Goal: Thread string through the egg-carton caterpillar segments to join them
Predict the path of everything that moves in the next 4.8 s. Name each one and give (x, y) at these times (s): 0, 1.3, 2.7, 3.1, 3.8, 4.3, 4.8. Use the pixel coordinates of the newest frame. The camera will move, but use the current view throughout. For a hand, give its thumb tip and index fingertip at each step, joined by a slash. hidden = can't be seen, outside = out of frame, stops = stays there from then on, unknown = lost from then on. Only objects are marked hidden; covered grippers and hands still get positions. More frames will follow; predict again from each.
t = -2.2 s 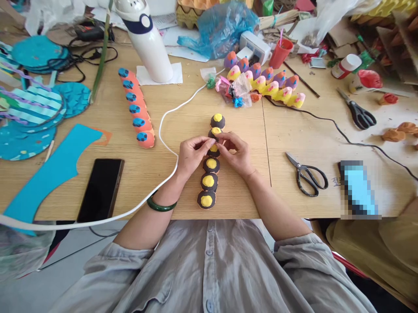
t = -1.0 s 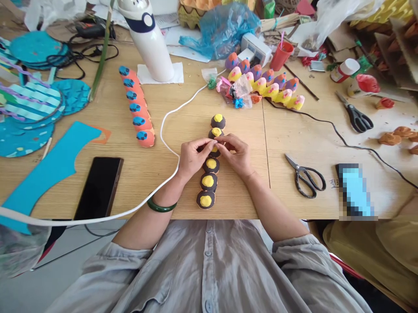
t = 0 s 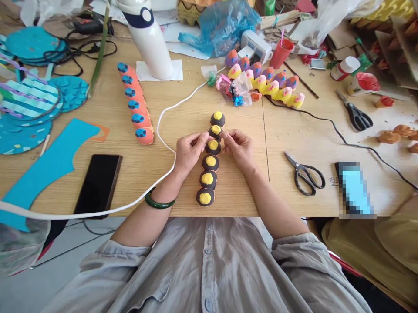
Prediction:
left hand: (209, 133)/(212, 143) (217, 141)/(218, 141) (213, 138)/(216, 136) (212, 138)/(216, 136) (216, 138)/(216, 139) (215, 138)/(216, 139) (212, 136)/(216, 134)

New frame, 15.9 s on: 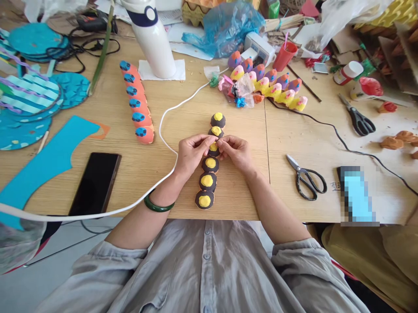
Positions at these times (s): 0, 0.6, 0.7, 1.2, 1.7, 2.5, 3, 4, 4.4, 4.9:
left hand: (215, 137)/(217, 140) (215, 136)/(217, 141) (216, 137)/(217, 141) (214, 136)/(217, 142) (215, 136)/(217, 141) (216, 137)/(218, 138) (216, 139)/(218, 138) (215, 139)/(216, 138) (213, 137)/(214, 148) (214, 138)/(213, 149)

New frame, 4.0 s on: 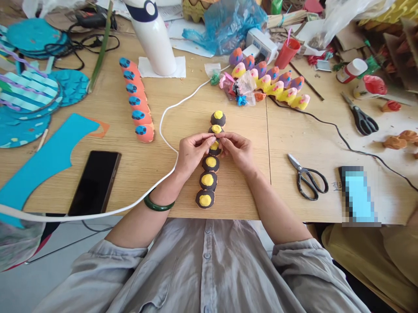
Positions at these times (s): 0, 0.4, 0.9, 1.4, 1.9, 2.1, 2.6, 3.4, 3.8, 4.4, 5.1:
left hand: (216, 138)/(218, 137) (215, 135)/(215, 147) (215, 137)/(215, 148) (216, 138)/(217, 145) (216, 138)/(209, 153) (216, 137)/(215, 147) (214, 135)/(219, 140) (219, 138)/(220, 137) (219, 140)/(220, 139) (213, 134)/(218, 133) (217, 138)/(221, 135)
right hand: (220, 137)/(216, 138) (220, 137)/(217, 139) (219, 138)/(218, 139) (219, 137)/(218, 138) (218, 139)/(217, 140) (220, 138)/(218, 138) (222, 134)/(218, 144) (222, 136)/(222, 143) (222, 134)/(219, 146) (227, 130)/(226, 141) (226, 131)/(225, 144)

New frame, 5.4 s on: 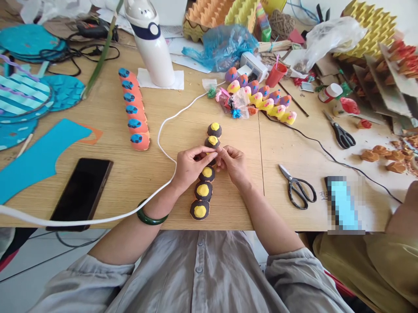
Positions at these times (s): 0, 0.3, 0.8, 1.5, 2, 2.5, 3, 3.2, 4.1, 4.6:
left hand: (218, 154)/(218, 152) (217, 152)/(217, 151) (208, 146)/(213, 144) (217, 152)/(217, 149) (211, 148)/(215, 144) (211, 147)/(215, 145) (217, 152)/(218, 149) (216, 150)/(217, 151) (215, 149)/(215, 148) (211, 145)/(215, 146)

